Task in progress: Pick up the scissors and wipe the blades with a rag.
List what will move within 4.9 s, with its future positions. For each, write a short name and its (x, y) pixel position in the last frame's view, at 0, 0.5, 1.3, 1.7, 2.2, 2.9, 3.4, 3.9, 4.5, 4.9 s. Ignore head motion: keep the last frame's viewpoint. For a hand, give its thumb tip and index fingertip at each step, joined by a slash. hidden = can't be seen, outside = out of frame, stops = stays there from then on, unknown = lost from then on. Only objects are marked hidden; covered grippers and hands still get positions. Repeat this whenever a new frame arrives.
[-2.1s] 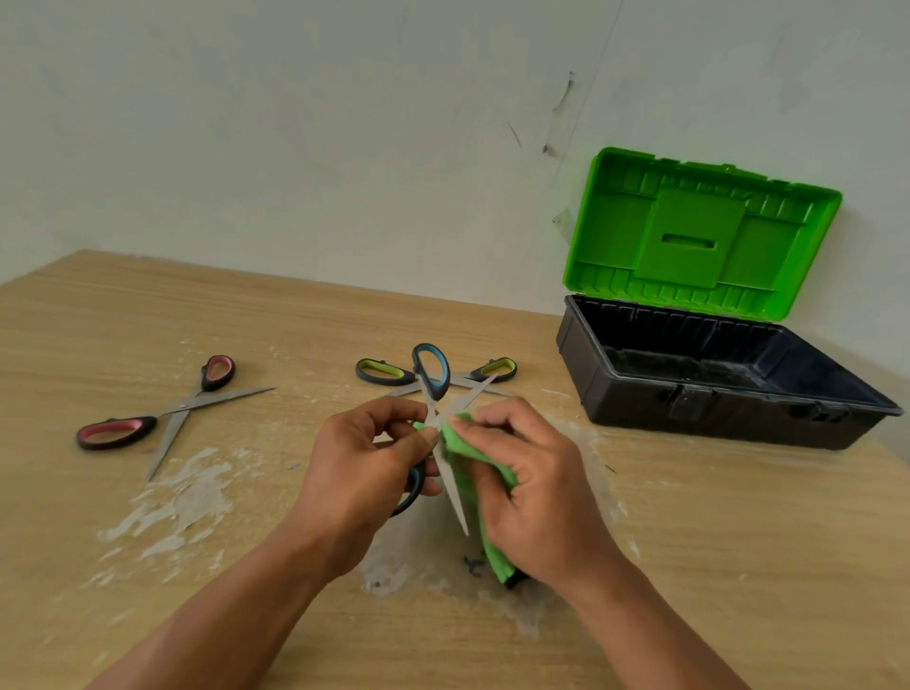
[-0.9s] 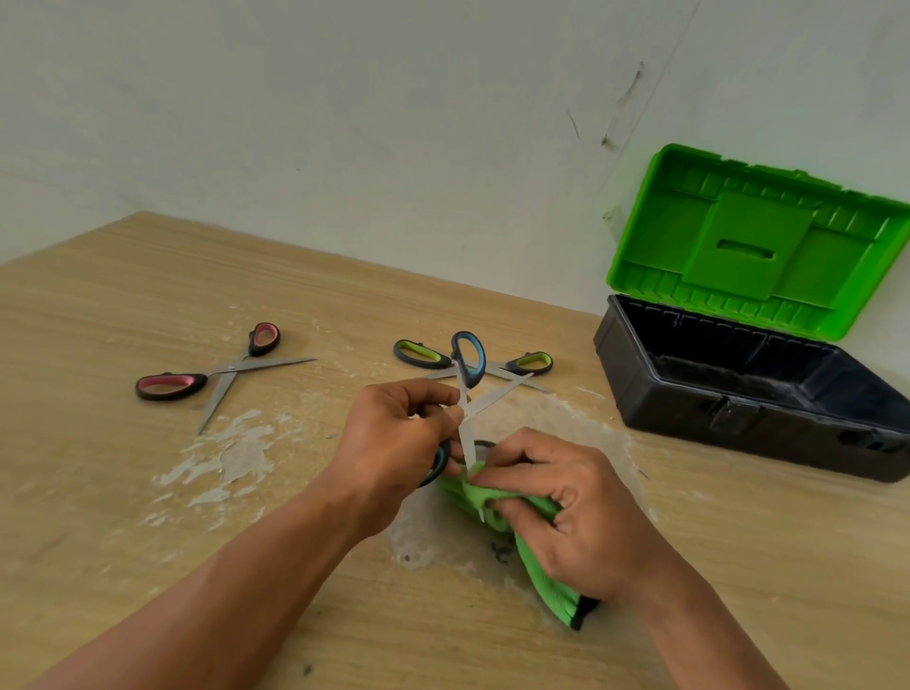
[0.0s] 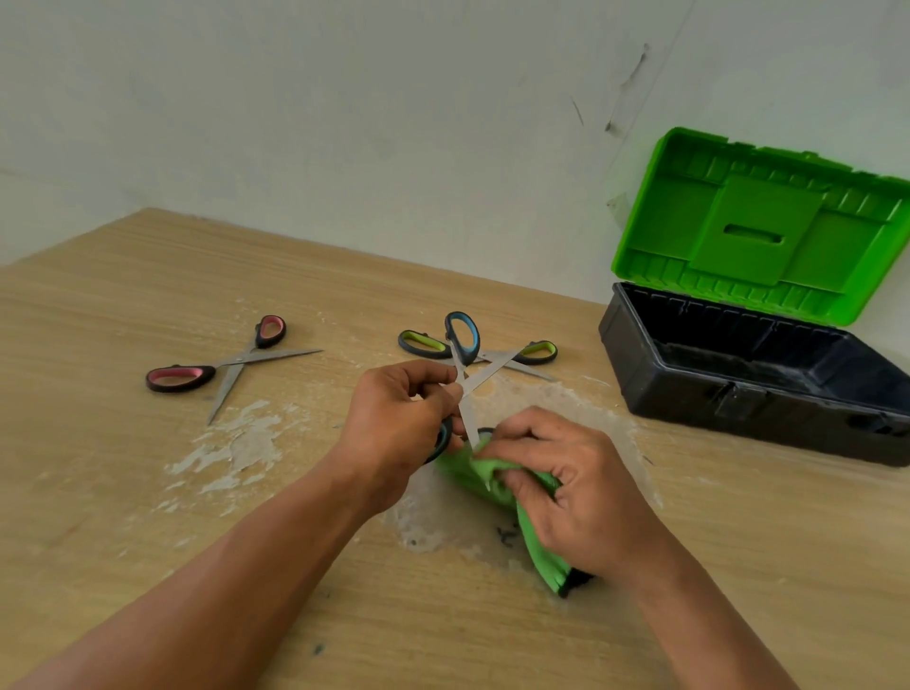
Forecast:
blue-handled scissors: (464, 388) (464, 389) (486, 409) (488, 401) (491, 397) (496, 408) (490, 404) (464, 382) (491, 363) (528, 314)
green rag with black trim: (518, 504) (518, 510) (518, 493) (513, 468) (517, 467) (524, 438) (512, 461) (614, 438) (557, 467) (565, 486)
left hand: (459, 387)/(462, 378) (457, 387)/(460, 377) (477, 407)/(484, 397) (481, 400)/(484, 398) (485, 407)/(490, 402) (489, 414)/(493, 406) (483, 412)/(489, 405) (458, 386)/(463, 380) (484, 365)/(487, 368) (521, 317)/(528, 311)
right hand: (504, 467)/(474, 447) (504, 473)/(472, 458) (513, 435)/(488, 411) (514, 415)/(504, 382) (513, 419)/(503, 385) (553, 396)/(548, 365) (528, 408)/(521, 377) (673, 381)/(677, 349) (610, 425)/(588, 424) (561, 391)/(558, 375)

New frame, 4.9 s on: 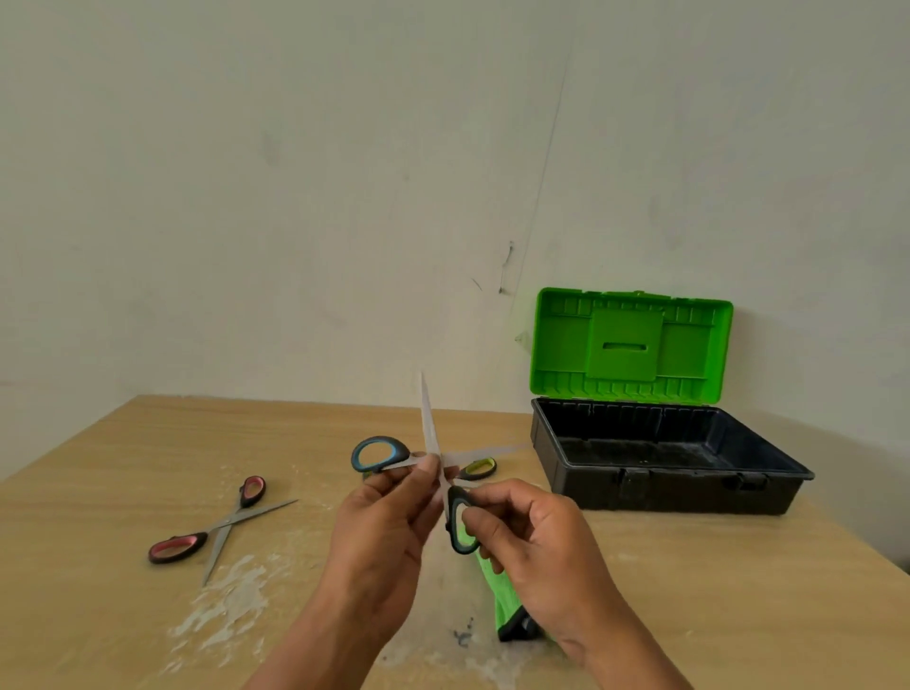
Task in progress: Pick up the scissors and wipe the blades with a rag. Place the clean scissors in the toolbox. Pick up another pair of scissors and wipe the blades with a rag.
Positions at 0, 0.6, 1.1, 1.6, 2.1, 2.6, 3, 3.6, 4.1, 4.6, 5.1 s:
blue-handled scissors: (435, 461) (460, 439) (470, 433) (557, 415) (580, 450) (568, 458) hidden hidden hidden hidden hidden
red-handled scissors: (229, 521) (229, 521) (229, 521) (229, 521) (229, 521) (229, 521) (229, 521) (242, 519) (260, 507) (402, 466) (441, 488)
green rag with black trim: (508, 595) (508, 595) (508, 595) (508, 595) (508, 595) (508, 595) (508, 595) (535, 589) (520, 575) (478, 529) (473, 580)
left hand: (430, 464)/(437, 458) (416, 483)/(409, 478) (445, 490)/(431, 479) (546, 458)/(538, 436) (582, 475)/(582, 433) (573, 486)/(581, 438) (503, 489)/(503, 453) (223, 539)/(235, 508) (221, 541)/(227, 522) (390, 511)/(391, 491) (434, 506)/(439, 500)
right hand: (464, 511)/(460, 500) (479, 492)/(474, 486) (480, 485)/(483, 478) (544, 400)/(549, 414) (567, 446)/(589, 450) (578, 456)/(587, 454) (547, 411)/(550, 421) (461, 524)/(480, 501) (476, 556)/(495, 534) (478, 496)/(468, 491) (453, 503)/(444, 489)

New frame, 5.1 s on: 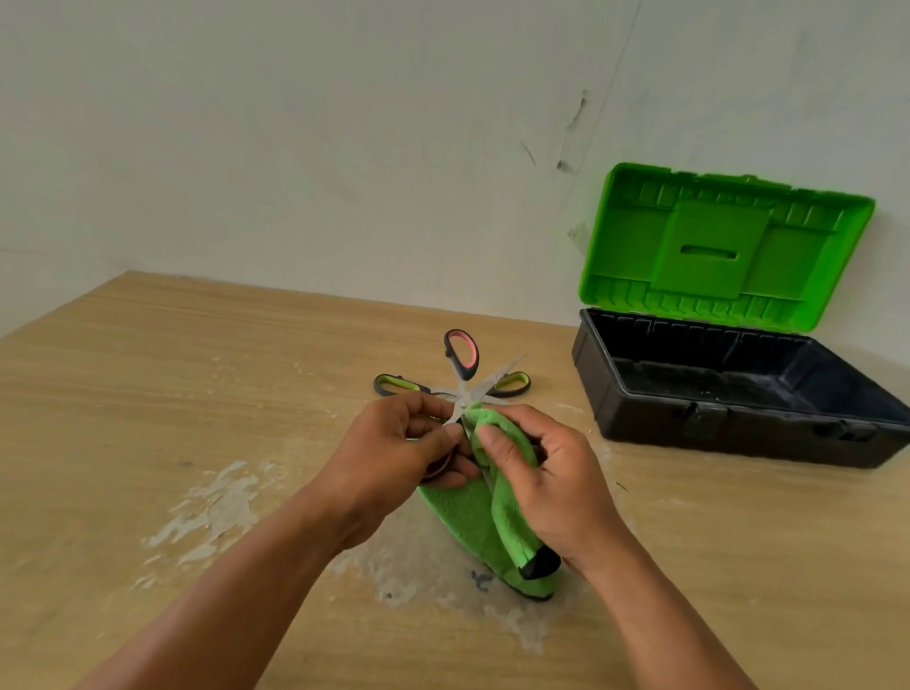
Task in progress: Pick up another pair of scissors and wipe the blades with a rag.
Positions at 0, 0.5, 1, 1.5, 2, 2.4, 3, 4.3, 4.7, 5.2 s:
red-handled scissors: (465, 403) (461, 409) (431, 402) (419, 396) (468, 426) (469, 435) (463, 435) (454, 424) stops
green rag with black trim: (495, 505) (497, 513) (474, 520) (488, 540) (494, 524) (493, 532) (495, 540) (495, 559) stops
left hand: (458, 429)/(463, 422) (440, 440)/(453, 443) (415, 424)/(427, 422) (398, 415)/(413, 413) (437, 447)/(446, 452) (437, 453)/(446, 459) (433, 447)/(445, 455) (421, 438)/(431, 444) (421, 439)/(431, 445) (427, 442)/(436, 448)
right hand: (483, 429)/(472, 410) (470, 455)/(459, 436) (454, 467)/(441, 451) (470, 492)/(458, 483) (465, 468)/(456, 443) (462, 474)/(450, 448) (457, 490)/(444, 469) (456, 513)/(432, 508) (459, 496)/(440, 489) (460, 495)/(440, 485)

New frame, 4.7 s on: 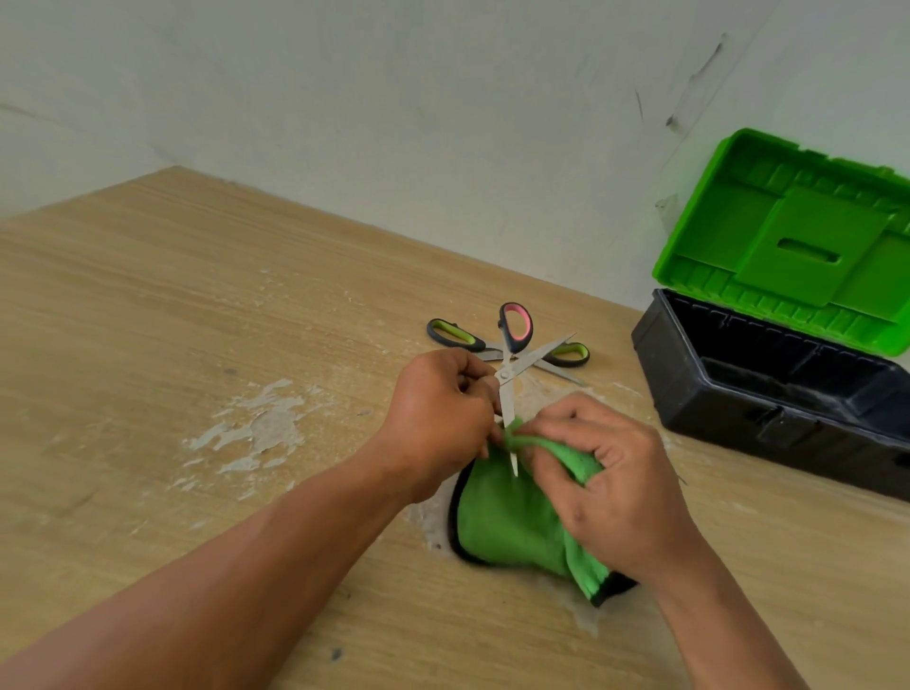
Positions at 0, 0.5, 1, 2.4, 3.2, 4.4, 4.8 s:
red-handled scissors: (505, 376) (508, 381) (526, 407) (511, 397) (529, 387) (549, 407) (558, 403)
green rag with black trim: (526, 515) (527, 520) (541, 520) (529, 543) (552, 522) (567, 485) (603, 460)
left hand: (486, 385)/(496, 393) (492, 390)/(501, 396) (513, 406)/(520, 413) (493, 400)/(501, 411) (509, 393)/(529, 400) (534, 454)/(551, 422) (548, 458)/(559, 390)
right hand: (527, 450)/(510, 437) (526, 449)/(508, 434) (535, 439)/(522, 422) (513, 495)/(491, 487) (548, 465)/(526, 457) (561, 413)/(556, 389) (623, 391)/(619, 379)

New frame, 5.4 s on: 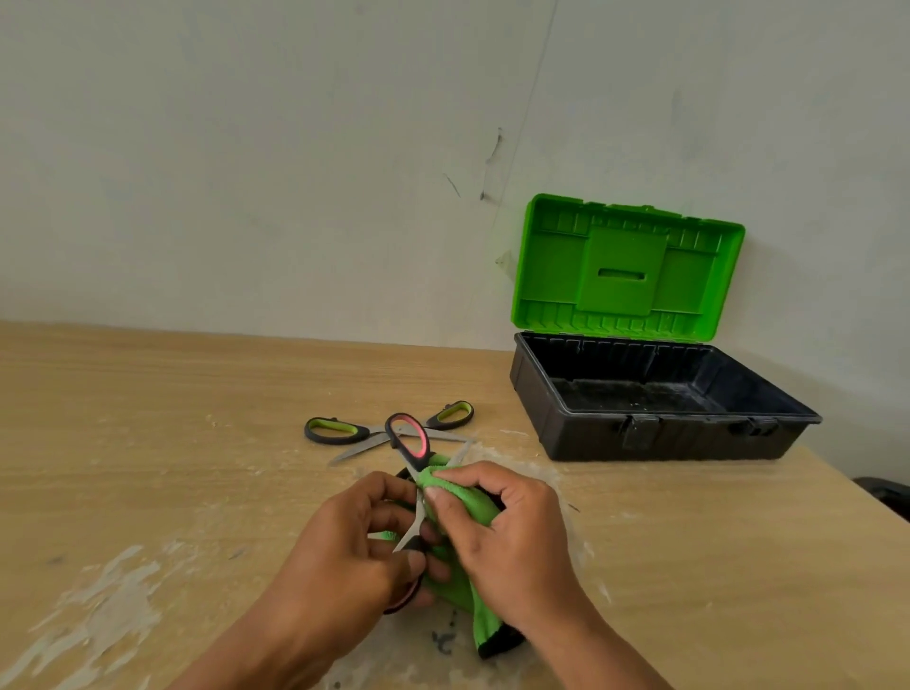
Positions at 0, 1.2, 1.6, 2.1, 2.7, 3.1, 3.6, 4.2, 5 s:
red-handled scissors: (424, 495) (397, 489) (398, 497) (402, 496) (401, 492) (398, 497) stops
green rag with black trim: (464, 555) (464, 532) (467, 531) (476, 511) (490, 498) (469, 519) (459, 533) (450, 550) (457, 565)
left hand: (420, 564)/(432, 510) (388, 500)/(401, 497) stops
right hand: (435, 487)/(434, 478) (432, 480)/(420, 446) (438, 473)/(422, 445) (459, 458)/(450, 427) (492, 441)/(494, 408) (451, 462)/(452, 435) (424, 488)/(422, 460) (419, 489)/(414, 465) (418, 488)/(415, 467)

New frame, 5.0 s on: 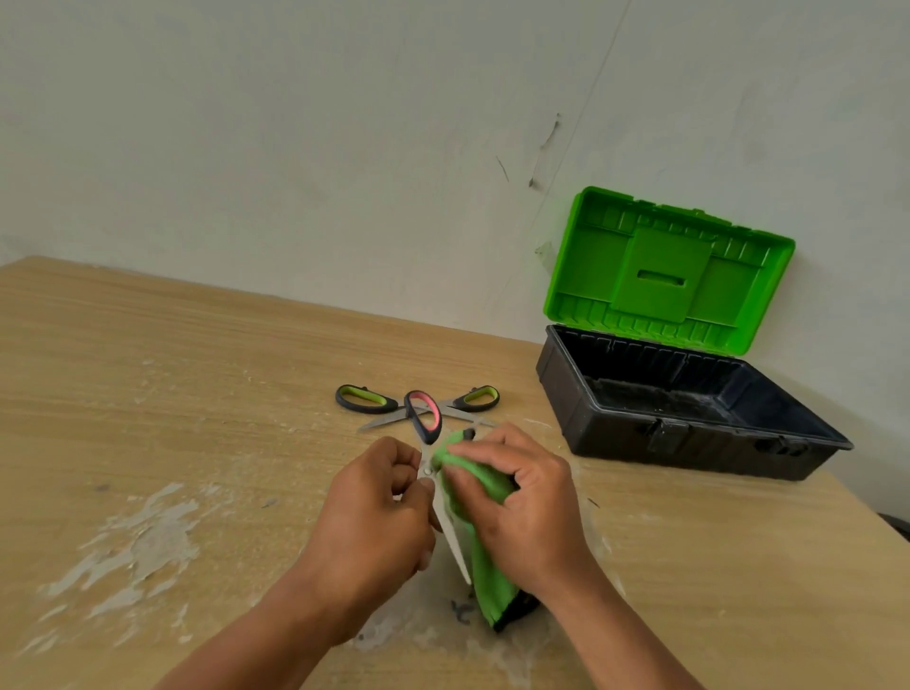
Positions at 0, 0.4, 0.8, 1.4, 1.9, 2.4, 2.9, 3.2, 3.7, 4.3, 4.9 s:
red-handled scissors: (429, 471) (436, 470) (429, 470) (432, 455) (406, 423) (422, 425) (438, 439) (429, 445) (426, 452) (441, 463) (444, 474)
green rag with black trim: (485, 538) (492, 502) (488, 533) (518, 490) (518, 499) (516, 482) (517, 476) (515, 476) (496, 488) (487, 519) (489, 511)
left hand: (424, 470)/(432, 471) (427, 471)/(435, 473) (424, 471)/(432, 476) (421, 465)/(435, 469) (407, 431)/(409, 416) (414, 437)/(424, 417) (422, 448)/(440, 428) (420, 461)/(437, 426) (424, 466)/(431, 440) (439, 472)/(436, 462) (439, 478)/(435, 468)
right hand: (452, 460)/(450, 440) (479, 435)/(479, 416) (453, 457)/(451, 435) (525, 411)/(527, 394) (496, 444)/(513, 427) (519, 430)/(515, 416) (532, 423)/(528, 403) (522, 424)/(523, 401) (497, 450)/(499, 414) (468, 464)/(460, 440) (475, 461)/(469, 435)

